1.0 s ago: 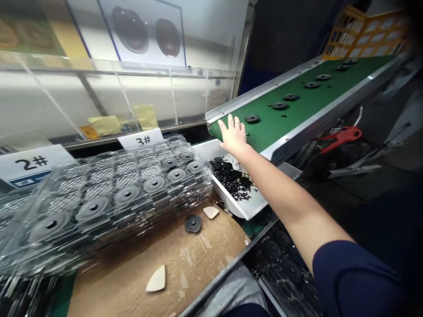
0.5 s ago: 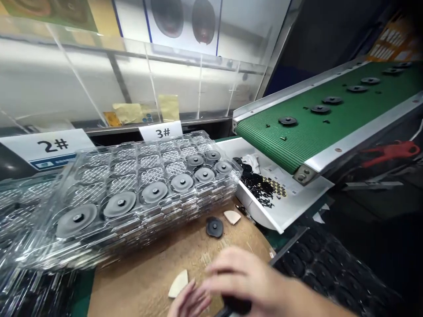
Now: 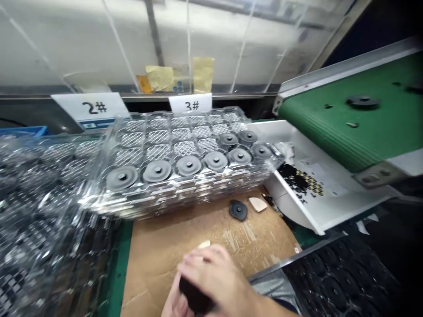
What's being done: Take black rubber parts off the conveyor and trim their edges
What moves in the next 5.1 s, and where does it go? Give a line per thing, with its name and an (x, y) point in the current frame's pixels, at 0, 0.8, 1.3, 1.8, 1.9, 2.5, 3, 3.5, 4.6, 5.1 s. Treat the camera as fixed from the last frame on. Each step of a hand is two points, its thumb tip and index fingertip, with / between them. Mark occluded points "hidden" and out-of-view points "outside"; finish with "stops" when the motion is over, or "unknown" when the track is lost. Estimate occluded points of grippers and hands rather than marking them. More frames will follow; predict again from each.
black rubber disc: (196, 293) (165, 270) (176, 280) (185, 293) (184, 270) (189, 256) (191, 275) (183, 270) (194, 282) (185, 275)
white wedge-shaped sponge: (204, 245) (146, 296) (194, 271) (189, 234) (188, 228) (211, 237) (187, 293) (223, 274) (188, 302) (220, 277)
right hand: (195, 301)/(186, 263) (159, 294)/(141, 288) (197, 274)/(182, 269) (179, 269)/(163, 284) (195, 229)/(183, 230) (212, 238)/(202, 229) (204, 302)/(184, 294) (224, 269)/(215, 262) outside (221, 273)/(213, 271)

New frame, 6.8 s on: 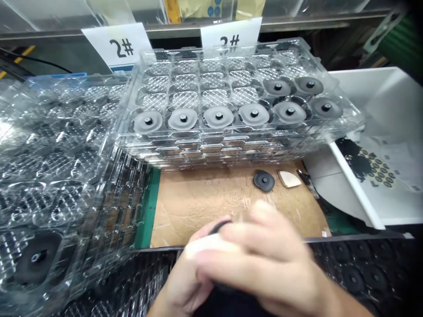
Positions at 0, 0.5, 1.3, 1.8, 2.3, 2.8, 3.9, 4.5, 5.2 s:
black rubber disc: hidden (216, 234) (190, 213) (172, 231) (174, 281) (206, 284) (241, 253) (203, 253) (206, 253)
white wedge-shaped sponge: (205, 247) (215, 213) (199, 233) (188, 245) (193, 245) hidden (225, 222) (197, 230) (206, 224)
right hand: (240, 240)/(216, 234) (218, 219)/(201, 224) (225, 208)/(217, 205) (172, 246)/(154, 240) (193, 282)/(167, 275) (239, 237)/(228, 231) (267, 238)/(241, 239) (227, 243)/(209, 226) (224, 249)/(205, 246)

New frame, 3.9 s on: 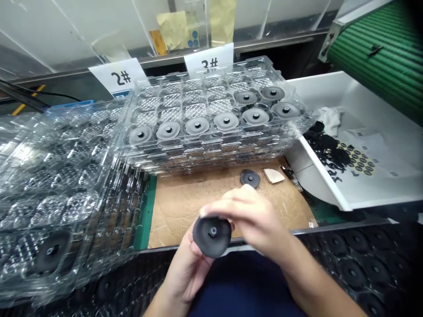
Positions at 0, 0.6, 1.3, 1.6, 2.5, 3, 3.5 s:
black rubber disc: (212, 233) (183, 238) (185, 237) (186, 253) (209, 230) (208, 241) hidden
white wedge-shaped sponge: (204, 212) (178, 220) (186, 215) (188, 231) (214, 208) stops
left hand: (193, 239)/(205, 211) (175, 234)/(185, 210) (180, 237)/(187, 211) (176, 252)/(192, 218) (216, 249)/(175, 202) (194, 245)/(202, 250) outside
right hand: (228, 216)/(207, 219) (194, 221)/(182, 210) (193, 227)/(179, 227) (196, 230)/(177, 236) (231, 221)/(224, 206) (218, 239)/(224, 256) (200, 248)/(205, 252)

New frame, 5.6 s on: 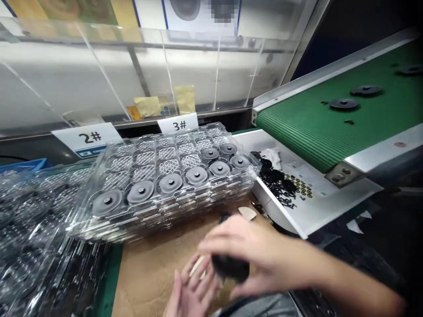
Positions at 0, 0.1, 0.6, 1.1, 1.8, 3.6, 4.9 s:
black rubber disc: (231, 262) (216, 289) (216, 280) outside (154, 300) outside hidden
white wedge-shaped sponge: (198, 263) (198, 263) (198, 263) (198, 263) (195, 268) hidden outside
left hand: (182, 270)/(198, 258) (195, 254)/(217, 251) (198, 255)/(210, 233) (182, 299)/(214, 289) (137, 311)/(150, 284) outside unknown
right hand: (232, 288)/(202, 243) outside/(194, 282) (222, 306)/(224, 244) outside/(189, 301) (201, 279)/(193, 262) outside outside

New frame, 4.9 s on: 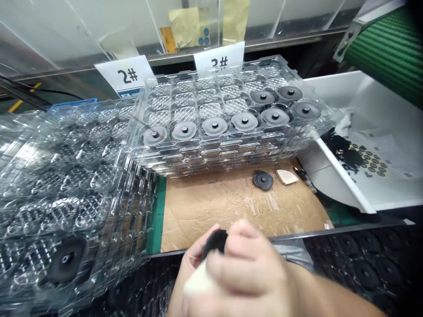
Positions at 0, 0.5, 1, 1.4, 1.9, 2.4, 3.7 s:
black rubber disc: hidden hidden (213, 241) (208, 231) (215, 236) (222, 241) (223, 246)
white wedge-shaped sponge: (200, 281) (202, 241) (204, 213) (232, 219) (206, 216) (218, 209) (243, 230)
right hand: (217, 278)/(205, 287) (215, 246)/(202, 249) (227, 216)/(208, 220) (236, 218)/(228, 216) (218, 234)/(201, 223) (235, 220)/(217, 222) (263, 238)/(236, 235)

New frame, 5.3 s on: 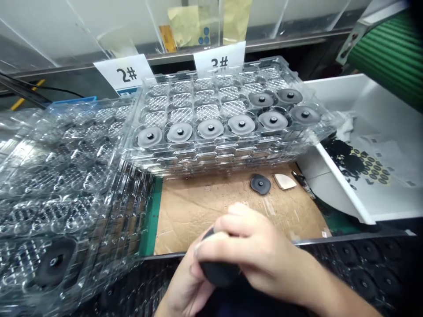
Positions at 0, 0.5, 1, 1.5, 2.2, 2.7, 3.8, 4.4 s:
black rubber disc: (219, 262) (227, 229) (230, 234) (224, 237) (214, 243) (213, 224) (214, 241) (207, 233)
white wedge-shaped sponge: hidden (254, 232) (240, 218) (209, 233) (254, 242) (191, 231) (208, 244) (236, 233)
left hand: (215, 256)/(223, 232) (213, 236)/(228, 208) (226, 238)/(231, 211) unknown
right hand: (218, 254)/(198, 265) (259, 226)/(249, 221) (246, 221)/(226, 223) (241, 243)/(220, 243) (260, 243)/(246, 230) (217, 262)/(196, 246) (237, 256)/(212, 253) (241, 222)/(234, 221)

